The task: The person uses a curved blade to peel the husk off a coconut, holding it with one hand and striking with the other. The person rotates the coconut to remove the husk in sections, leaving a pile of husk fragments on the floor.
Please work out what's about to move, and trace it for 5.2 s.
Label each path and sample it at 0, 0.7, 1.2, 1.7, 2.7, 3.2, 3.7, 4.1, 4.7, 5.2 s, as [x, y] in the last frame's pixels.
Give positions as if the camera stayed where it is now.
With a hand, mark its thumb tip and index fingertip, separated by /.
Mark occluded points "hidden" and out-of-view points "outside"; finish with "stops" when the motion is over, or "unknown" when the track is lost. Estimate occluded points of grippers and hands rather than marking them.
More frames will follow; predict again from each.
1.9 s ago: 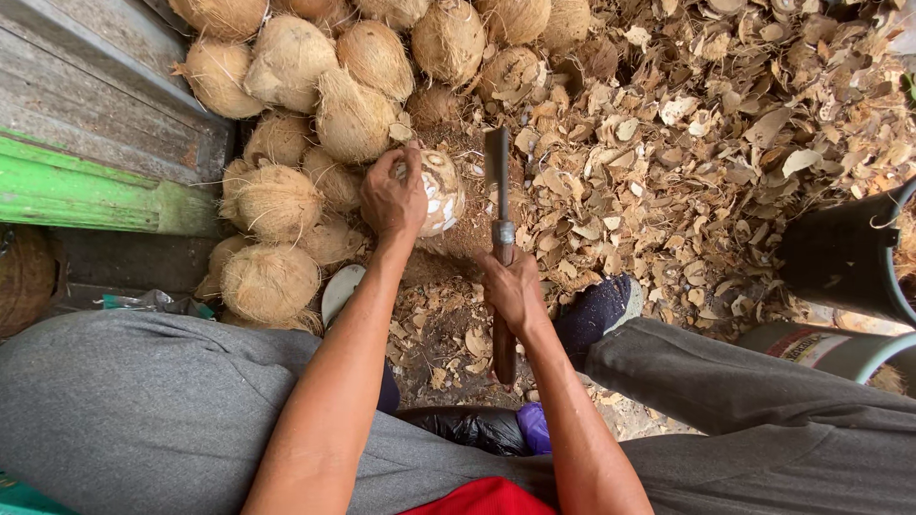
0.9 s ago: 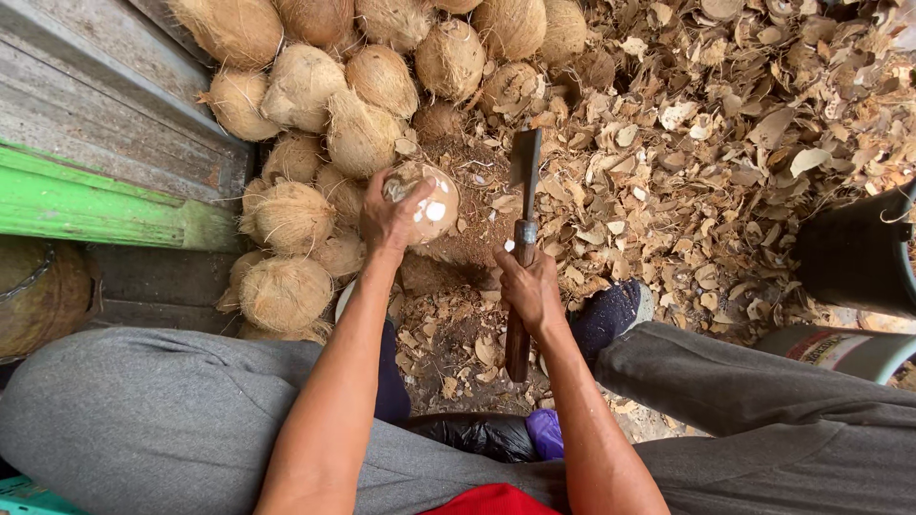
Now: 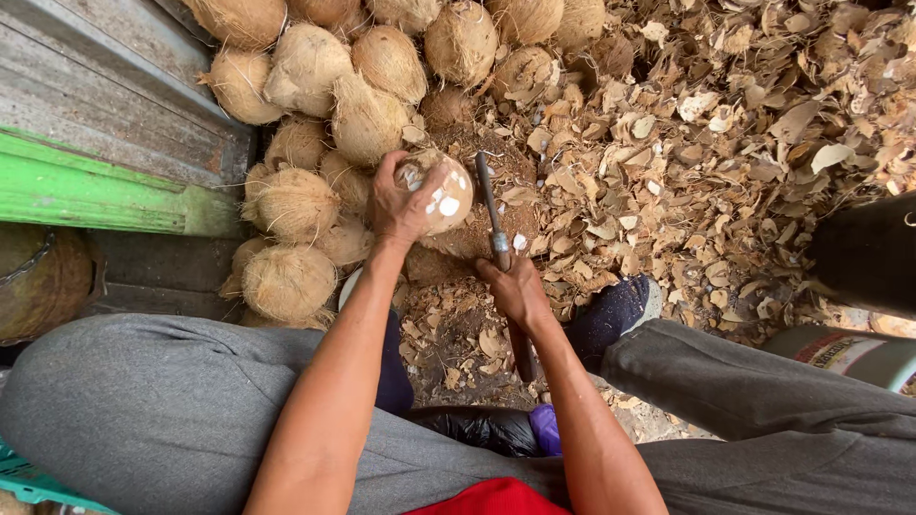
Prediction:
machete with wooden handle: [501, 249] [509, 238] [515, 248] [512, 240] [493, 244] [514, 224] [514, 229] [497, 248] [488, 246] [501, 239]
left hand: [439, 169]/[406, 153] [433, 154]/[411, 159] [443, 164]/[423, 166] [437, 152]/[428, 156] [424, 147]/[420, 158] [419, 152]/[416, 165] [423, 152]/[420, 166] [413, 149]/[414, 160] [413, 143]/[416, 154] [420, 154]/[419, 162]
right hand: [482, 263]/[496, 282] [483, 249]/[490, 272] [492, 258]/[502, 273] [489, 250]/[503, 277] [467, 257]/[484, 281] [489, 245]/[500, 274] [484, 243]/[490, 267] [477, 264]/[487, 283] [476, 266]/[483, 284] [470, 249]/[482, 273]

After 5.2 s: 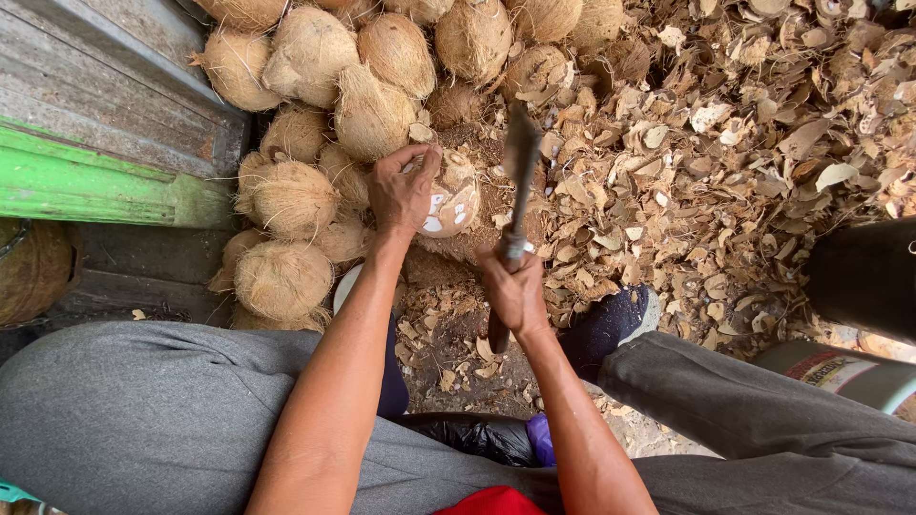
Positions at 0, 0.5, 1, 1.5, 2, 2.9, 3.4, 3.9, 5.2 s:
partly shelled coconut: [441, 195] [437, 189] [452, 188] [441, 188] [450, 190] [456, 185] [460, 183] [464, 183] [455, 182]
machete with wooden handle: [512, 243] [495, 253] [518, 251] [512, 260] [511, 253] [517, 248] [518, 240] [530, 240] [512, 242]
left hand: [434, 152]/[431, 159] [428, 139]/[424, 150] [481, 212]/[425, 141] [449, 140]/[431, 150] [445, 133]/[448, 159] [467, 134]/[448, 139] [462, 130]/[455, 157] [465, 128]/[455, 152] [463, 132]/[451, 147]
right hand: [480, 252]/[491, 277] [474, 263]/[483, 284] [493, 269]/[501, 273] [493, 271]/[504, 275] [491, 257]/[501, 283] [493, 258]/[508, 280] [499, 251]/[502, 275] [508, 252]/[512, 273] [491, 259]/[490, 282]

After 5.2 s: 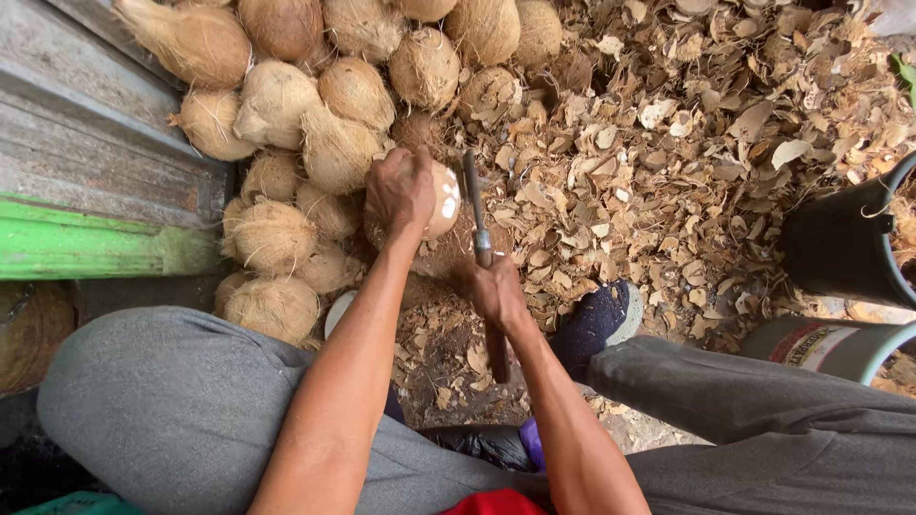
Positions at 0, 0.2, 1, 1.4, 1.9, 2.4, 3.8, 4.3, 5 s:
left hand: [424, 152]/[416, 167] [420, 163]/[411, 168] [404, 158]/[409, 182] [426, 166]/[396, 181] [424, 160]/[410, 165] [420, 159]/[408, 164] [434, 192]/[400, 160] [423, 161]/[417, 166] [423, 166]/[415, 164]
right hand: [465, 266]/[466, 288] [479, 272]/[483, 287] [467, 264]/[484, 290] [467, 261]/[480, 285] [473, 262]/[484, 277] [469, 252]/[484, 280] [469, 262]/[480, 285] [468, 255]/[483, 281] [472, 265]/[475, 285]

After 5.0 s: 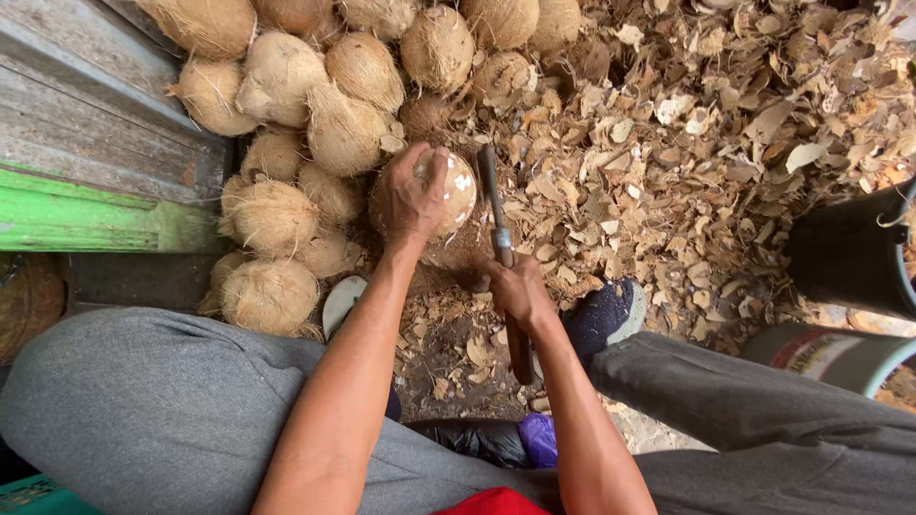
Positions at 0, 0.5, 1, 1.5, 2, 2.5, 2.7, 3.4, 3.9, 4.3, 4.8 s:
machete with wooden handle: [502, 246] [487, 242] [499, 253] [489, 252] [529, 234] [516, 245] [501, 244] [547, 228] [531, 227] [502, 249] [507, 249]
left hand: [439, 153]/[429, 151] [435, 151]/[426, 147] [436, 152]/[429, 146] [433, 153]/[423, 148] [431, 167]/[420, 151] [451, 145]/[450, 161] [454, 148]/[444, 150] [446, 147]/[449, 156] [449, 149]/[449, 161] [455, 148]/[430, 140] [460, 169]/[427, 145]
right hand: [485, 258]/[487, 279] [471, 249]/[487, 275] [478, 254]/[485, 271] [467, 260]/[481, 285] [510, 242]/[517, 256] [496, 245]/[503, 272] [490, 243]/[498, 272] [513, 236]/[522, 268] [501, 241]/[512, 264] [482, 255]/[496, 283] [483, 257]/[498, 282]

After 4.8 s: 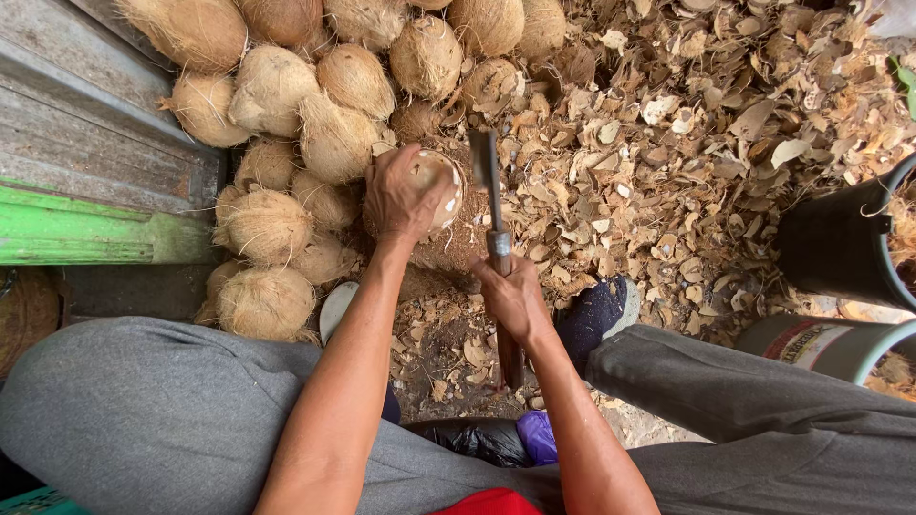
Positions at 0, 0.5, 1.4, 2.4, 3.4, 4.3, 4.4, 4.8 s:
machete with wooden handle: [499, 250] [489, 235] [485, 249] [513, 234] [495, 252] [491, 248] [491, 258] [503, 247]
left hand: [451, 172]/[418, 149] [443, 168]/[420, 147] [420, 150]/[419, 148] [434, 180]/[410, 158] [454, 165]/[428, 152] [459, 173]/[436, 153] [457, 162]/[437, 148] [439, 177]/[403, 161]
right hand: [476, 260]/[492, 284] [472, 250]/[491, 278] [463, 250]/[478, 276] [488, 244]/[501, 267] [474, 257]/[489, 279] [470, 266]/[471, 282] [471, 263]/[470, 282] [482, 265]/[493, 279]

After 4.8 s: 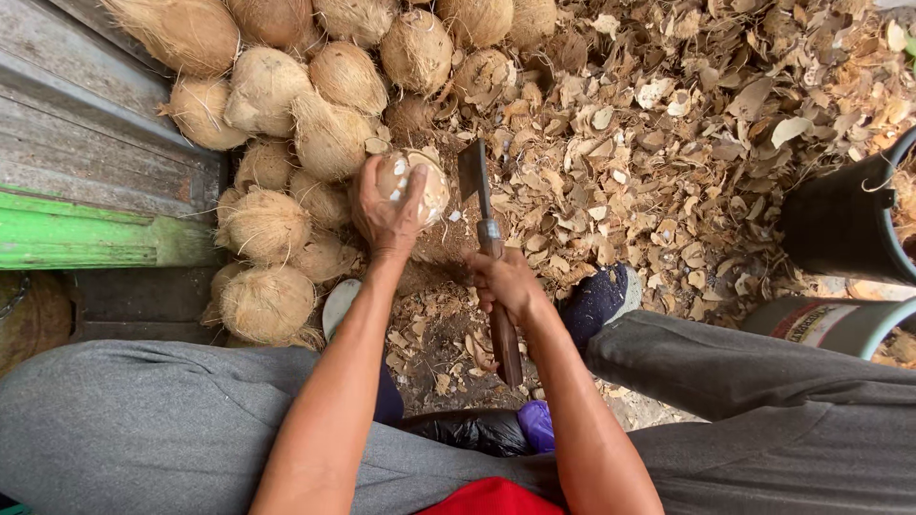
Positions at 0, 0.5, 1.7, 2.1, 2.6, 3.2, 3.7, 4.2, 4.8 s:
machete with wooden handle: [491, 240] [472, 250] [473, 243] [465, 250] [471, 242] [497, 228] [459, 247] [469, 235] [484, 250]
left hand: [422, 173]/[387, 158] [410, 143]/[403, 171] [418, 140]/[411, 160] [420, 147]/[405, 151] [418, 145]/[397, 143] [410, 174]/[390, 162] [396, 154]/[373, 167] [395, 150]/[375, 160] [391, 152]/[383, 163]
right hand: [471, 260]/[482, 273] [454, 257]/[474, 279] [454, 248]/[469, 270] [452, 257]/[467, 276] [450, 246]/[461, 270] [468, 237]/[478, 259] [444, 255]/[458, 277] [452, 243]/[464, 269] [461, 261]/[484, 277]

